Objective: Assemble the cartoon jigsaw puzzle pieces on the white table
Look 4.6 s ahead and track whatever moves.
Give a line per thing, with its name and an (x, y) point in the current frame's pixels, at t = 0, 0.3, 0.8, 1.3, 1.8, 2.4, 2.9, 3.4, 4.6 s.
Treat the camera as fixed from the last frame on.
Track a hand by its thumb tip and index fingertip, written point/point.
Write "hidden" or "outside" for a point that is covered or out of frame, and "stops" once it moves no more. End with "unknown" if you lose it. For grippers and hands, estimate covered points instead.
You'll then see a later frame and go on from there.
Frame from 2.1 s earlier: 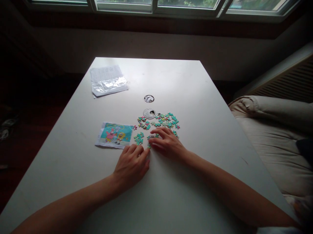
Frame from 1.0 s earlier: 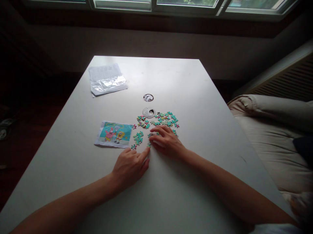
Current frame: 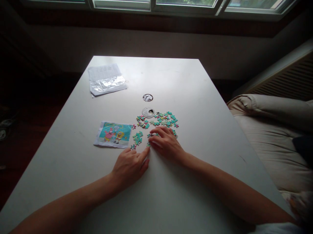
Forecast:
small green jigsaw piece: (148, 144) (149, 145) (151, 147) (148, 145) (148, 143) (157, 135) (157, 133) (156, 133) (145, 136)
joined turquoise jigsaw section: (150, 135) (150, 135) (150, 135) (150, 135) (150, 135) (150, 135) (154, 138) (154, 142) (152, 143)
left hand: (147, 160)/(149, 148) (147, 160)/(150, 149) (146, 159)/(149, 149) (145, 148)/(146, 148) (145, 146)/(145, 148) (147, 151)/(147, 152) (153, 159)/(156, 145) (153, 166)/(156, 151) (156, 170)/(159, 155)
right hand: (152, 142)/(150, 142) (151, 144)/(150, 142) (153, 144)/(152, 145) (151, 146)/(148, 144) (152, 145)/(148, 140) (157, 135)/(159, 136) (159, 131)/(157, 128) (158, 133)/(155, 129) (147, 136)/(146, 137)

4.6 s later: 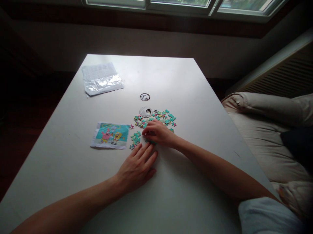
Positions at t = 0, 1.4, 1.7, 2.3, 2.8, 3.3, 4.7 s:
left hand: (155, 170)/(158, 154) (155, 169)/(158, 154) (155, 169)/(158, 154) (155, 169)/(158, 154) (155, 169)/(158, 154) (155, 171)/(158, 155) (138, 149)/(139, 146)

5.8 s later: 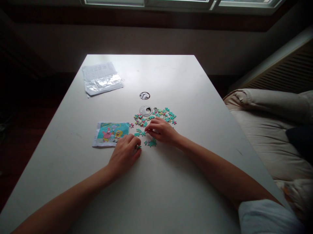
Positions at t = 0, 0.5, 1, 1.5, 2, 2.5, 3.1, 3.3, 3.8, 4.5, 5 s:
small turquoise jigsaw piece: (138, 147) (139, 141) (142, 142) (147, 137) stops
left hand: (139, 148)/(140, 146) (136, 142)/(136, 140) (138, 143)/(137, 143) (149, 162)/(155, 155) stops
right hand: (147, 132)/(146, 133) (145, 137)/(145, 138) (142, 141)/(144, 141) (147, 135)/(148, 136) (146, 136)/(147, 135) (146, 136)/(148, 136) (146, 136)/(147, 135) (147, 136)/(147, 136) (148, 139)/(146, 138) (149, 135)/(145, 136) (151, 134)/(147, 136)

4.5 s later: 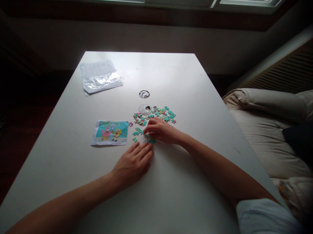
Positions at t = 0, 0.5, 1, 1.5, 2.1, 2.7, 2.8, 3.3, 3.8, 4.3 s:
small green jigsaw piece: (142, 132) (142, 132) (142, 132) (144, 134) (147, 134) (147, 134) (148, 134) (149, 134) (148, 134) (148, 136)

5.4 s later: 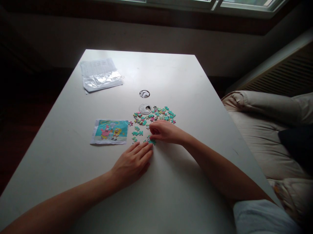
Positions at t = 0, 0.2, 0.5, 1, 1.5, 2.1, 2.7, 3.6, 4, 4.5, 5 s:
small green jigsaw piece: (148, 128) (148, 128) (148, 128) (148, 128) (148, 128) (148, 127) (147, 130) (145, 133) (143, 134) (146, 132) (145, 134)
right hand: (152, 137)/(155, 135) (151, 137)/(155, 135) (153, 135)/(154, 135) (152, 135)/(154, 134) (153, 125)/(154, 126) (149, 128)/(149, 125) (149, 129)/(148, 130) (147, 134)/(143, 134) (147, 134)/(142, 136) (148, 133)/(145, 133) (146, 134)/(145, 136)

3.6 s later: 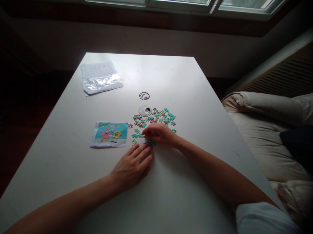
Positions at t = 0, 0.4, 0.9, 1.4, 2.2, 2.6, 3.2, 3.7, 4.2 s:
joined turquoise jigsaw section: (150, 142) (150, 142) (150, 142) (150, 142) (150, 142) (150, 142) (150, 142) (150, 142) (147, 137)
right hand: (147, 136)/(143, 136) (147, 136)/(141, 138) (148, 135)/(145, 135) (146, 137)/(144, 139) (146, 137)/(144, 139) (149, 134)/(147, 136) (147, 139)/(150, 135) (147, 137)/(150, 134) (147, 130)/(151, 132)

